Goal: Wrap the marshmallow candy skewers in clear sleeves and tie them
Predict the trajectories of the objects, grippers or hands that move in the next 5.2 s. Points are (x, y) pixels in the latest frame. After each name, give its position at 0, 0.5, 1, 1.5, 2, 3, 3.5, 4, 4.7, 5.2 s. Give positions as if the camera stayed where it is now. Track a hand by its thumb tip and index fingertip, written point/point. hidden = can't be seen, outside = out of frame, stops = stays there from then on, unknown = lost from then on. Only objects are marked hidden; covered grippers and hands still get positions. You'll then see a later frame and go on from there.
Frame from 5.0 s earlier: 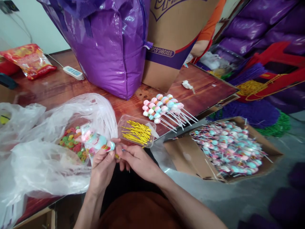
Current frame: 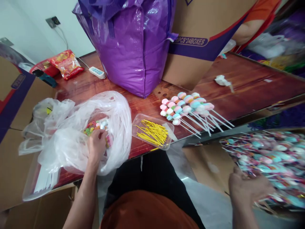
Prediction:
clear printed candy sleeve: (102, 126) (142, 130) (148, 144) (148, 140) (147, 137) (134, 131) (135, 132) (136, 133) (134, 133) (138, 131)
pastel marshmallow skewer: hidden hidden hidden hidden (192, 110) (157, 140) (152, 142) (148, 141) (147, 141) (146, 139)
left hand: (106, 132)/(106, 133) (144, 141)/(141, 138) (143, 137)/(142, 134) (144, 138)/(143, 140) (136, 130)/(136, 135) (120, 122)/(123, 128) unknown
right hand: (235, 157)/(245, 161) (147, 141)/(145, 138) (152, 141)/(152, 146) (163, 139)/(168, 154) (193, 112)/(191, 125) (185, 159)/(179, 159) (178, 158)/(172, 159) (167, 156)/(164, 158) (166, 156)/(161, 155) (160, 157)/(157, 164)

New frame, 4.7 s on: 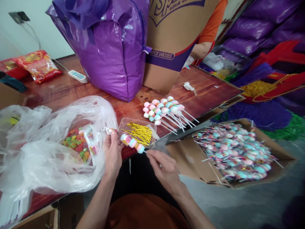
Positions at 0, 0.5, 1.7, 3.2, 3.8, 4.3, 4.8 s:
clear printed candy sleeve: (120, 137) (123, 135) (124, 132) (119, 125) (127, 125) (132, 129) (142, 131)
pastel marshmallow skewer: (132, 143) (132, 141) (125, 134) (119, 126) (127, 126) (132, 130) (141, 132)
gold twist tie: hidden hidden hidden (136, 127) (126, 138) (128, 141) (130, 146)
left hand: (116, 131)/(120, 132) (124, 133)/(127, 132) (132, 137)/(135, 137) (121, 138)/(119, 142) (127, 140)/(124, 140) (130, 143)/(129, 145) (136, 144)/(137, 141)
right hand: (150, 155)/(146, 155) (145, 156)/(143, 163) (141, 154)/(141, 164) (138, 122)/(140, 121) (130, 137)/(133, 136) (134, 141)/(136, 146) (139, 142)/(138, 142)

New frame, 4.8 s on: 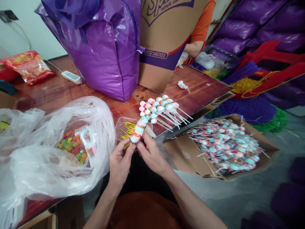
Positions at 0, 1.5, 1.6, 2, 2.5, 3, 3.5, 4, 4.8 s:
clear printed candy sleeve: (139, 130) (177, 141) (192, 143) hidden hidden hidden hidden hidden hidden
pastel marshmallow skewer: (138, 131) (177, 142) (192, 144) hidden hidden hidden hidden hidden hidden
clear printed candy sleeve: hidden hidden hidden hidden (80, 137) (128, 140) (142, 140) (136, 137) (134, 136)
left hand: (133, 143)/(134, 140) (187, 159)/(179, 153) (189, 164)/(187, 160) (92, 142)/(91, 138) (78, 138)/(78, 139) (119, 142)/(119, 142) (129, 141)/(142, 148) (139, 140)/(135, 140) (125, 133)/(124, 137)
right hand: (136, 140)/(135, 141) (186, 166)/(179, 169) (203, 165)/(196, 168) unknown

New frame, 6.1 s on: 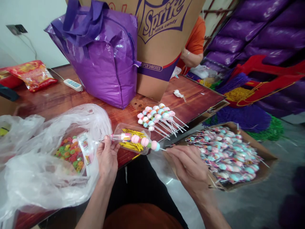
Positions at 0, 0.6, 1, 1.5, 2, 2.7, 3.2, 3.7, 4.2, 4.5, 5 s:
clear printed candy sleeve: (119, 137) (121, 142) (120, 142) (120, 140) (120, 140) (120, 142) (120, 142) (120, 144) (120, 144) stops
pink and blue marshmallow skewer: (144, 142) (144, 149) (143, 146) (143, 144) (140, 146) (140, 154) (145, 148) (139, 154) stops
right hand: (172, 152)/(165, 151) (168, 151)/(165, 154) (168, 152)/(163, 153) (167, 155)/(163, 156) (165, 161)/(161, 160) (167, 162)/(161, 163) (169, 158)/(167, 159) (161, 159)/(159, 161) (162, 158)/(160, 159) stops

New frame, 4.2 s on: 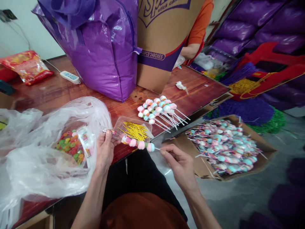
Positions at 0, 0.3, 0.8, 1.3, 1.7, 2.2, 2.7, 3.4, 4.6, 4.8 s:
pink and blue marshmallow skewer: (141, 145) (140, 146) (140, 146) (133, 144) (131, 144) (128, 142) (131, 143) (125, 141) (127, 143) (127, 143)
left hand: (112, 130)/(114, 133) (112, 130)/(113, 134) (112, 130)/(113, 134) (113, 132)/(117, 133) (121, 133)/(120, 131) (122, 134)/(123, 132) (122, 134)/(124, 131) (121, 134)/(123, 134) (119, 133)/(123, 136) (119, 133)/(124, 137)
right hand: (162, 150)/(161, 152) (165, 150)/(162, 152) (164, 151)/(161, 154) (152, 155)/(150, 157) (152, 153)/(149, 154) (146, 157)/(143, 160) (148, 152)/(148, 159) (142, 157)/(139, 162) (145, 153)/(144, 158) (146, 153)/(142, 157)

